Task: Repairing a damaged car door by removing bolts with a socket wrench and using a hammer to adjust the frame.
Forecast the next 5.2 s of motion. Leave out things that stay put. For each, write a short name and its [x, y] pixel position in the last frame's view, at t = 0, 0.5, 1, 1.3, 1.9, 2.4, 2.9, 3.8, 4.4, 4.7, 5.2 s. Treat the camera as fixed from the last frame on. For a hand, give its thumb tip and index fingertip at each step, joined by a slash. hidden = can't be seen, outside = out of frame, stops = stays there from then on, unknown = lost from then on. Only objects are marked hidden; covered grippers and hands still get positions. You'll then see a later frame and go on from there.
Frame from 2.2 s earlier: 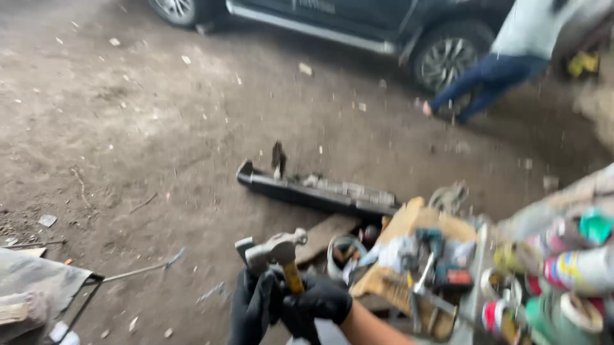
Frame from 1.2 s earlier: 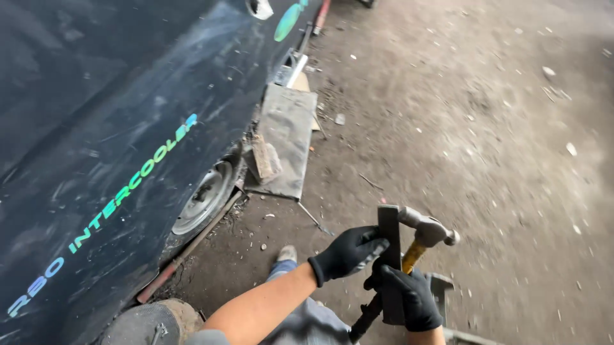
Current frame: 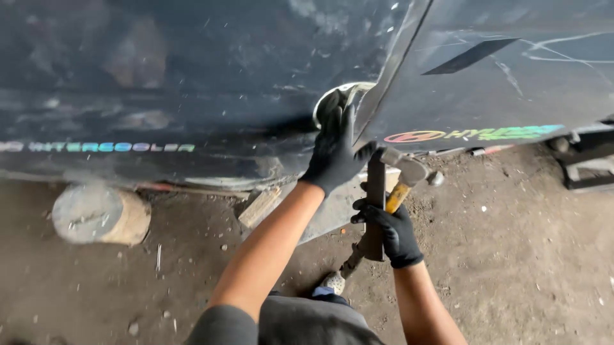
ball-peen hammer with yellow handle: [395, 201] [400, 198] [401, 222] [381, 231] [328, 269] [313, 310] [309, 319] [314, 333] [309, 334] [299, 334] [313, 319]
flat steel bar: [375, 206] [384, 203] [383, 229] [369, 249] [334, 302] [307, 331] [306, 340] outside outside outside [306, 334]
dark blue car door: [192, 86] [245, 96] [222, 158] [209, 205] [131, 301] outside outside outside outside outside outside
left hand: [375, 143]/[353, 99] [357, 160]/[348, 140] [350, 246]/[335, 235] [332, 317]/[325, 308] outside outside outside outside outside outside outside
right hand: [371, 210]/[367, 190] [379, 209]/[370, 197] [375, 244]/[367, 230] [366, 245]/[353, 234] [320, 297]/[303, 292] [308, 344]/[283, 327] outside outside outside outside outside/[304, 341]

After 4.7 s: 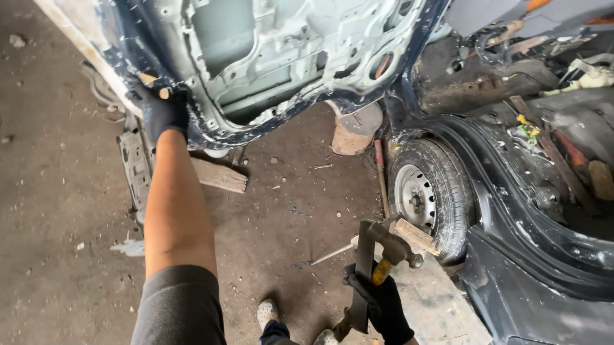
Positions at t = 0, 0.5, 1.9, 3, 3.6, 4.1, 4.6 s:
ball-peen hammer with yellow handle: [381, 273] [383, 288] [357, 146] [443, 43] [456, 22] [465, 11] [460, 26]
flat steel bar: [363, 276] [369, 283] [308, 150] [414, 59] [401, 54] [436, 29] [424, 32]
dark blue car door: [264, 53] [249, 53] [334, 36] stops
left hand: [185, 92]/[129, 78] [181, 94]/[125, 84] [311, 159]/[308, 161] [415, 65]/[415, 62] [406, 55]/[398, 54] [435, 31]/[437, 29] [430, 26]/[420, 31]
right hand: [354, 279]/[353, 269] [359, 289]/[359, 282] [355, 134]/[348, 130] [437, 47]/[427, 39] [453, 19]/[443, 21] [461, 15]/[459, 9] [456, 29]/[450, 26]

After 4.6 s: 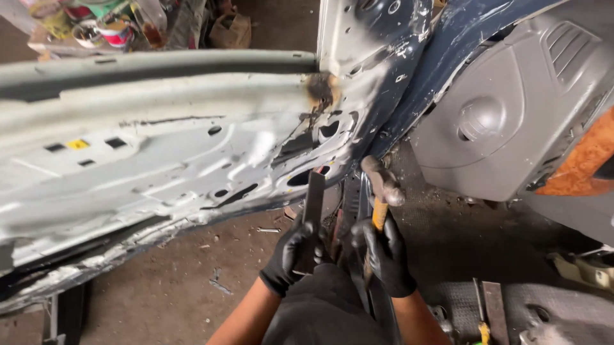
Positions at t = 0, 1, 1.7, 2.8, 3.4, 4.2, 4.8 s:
ball-peen hammer with yellow handle: [378, 218] [432, 205] [437, 202] [418, 191] [426, 191] [429, 200] [420, 205]
flat steel bar: [310, 218] [405, 120] [416, 107] [416, 102] [411, 104] [402, 130] [403, 129]
left hand: [309, 224]/[317, 201] [421, 139]/[422, 126] [423, 104]/[427, 113] [422, 99]/[421, 109] [416, 100]/[416, 108] [412, 135]/[411, 140] [414, 128]/[409, 137]
right hand: [368, 227]/[366, 209] [427, 218]/[418, 216] [431, 211]/[436, 206] [413, 196]/[413, 193] [420, 197]/[419, 191] [420, 204]/[411, 215] [408, 206]/[406, 205]

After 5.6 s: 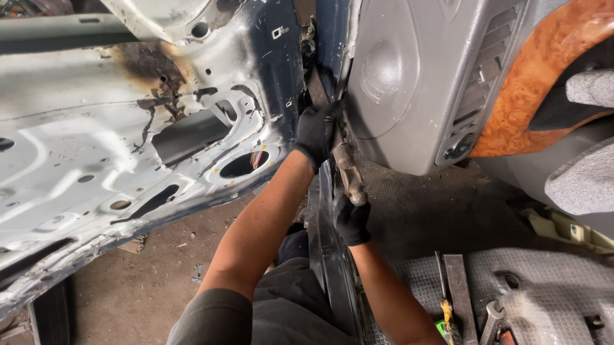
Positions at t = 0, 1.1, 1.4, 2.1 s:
ball-peen hammer with yellow handle: [351, 190] [358, 196] [350, 198] [340, 246]
flat steel bar: [322, 102] [324, 116] [317, 120] [282, 223]
left hand: [338, 101]/[336, 111] [342, 120]/[341, 127] [327, 136]/[331, 131] [293, 237]/[287, 232]
right hand: [341, 195]/[342, 194] [350, 205]/[354, 206] [357, 210]/[346, 210] [334, 260]/[343, 252]

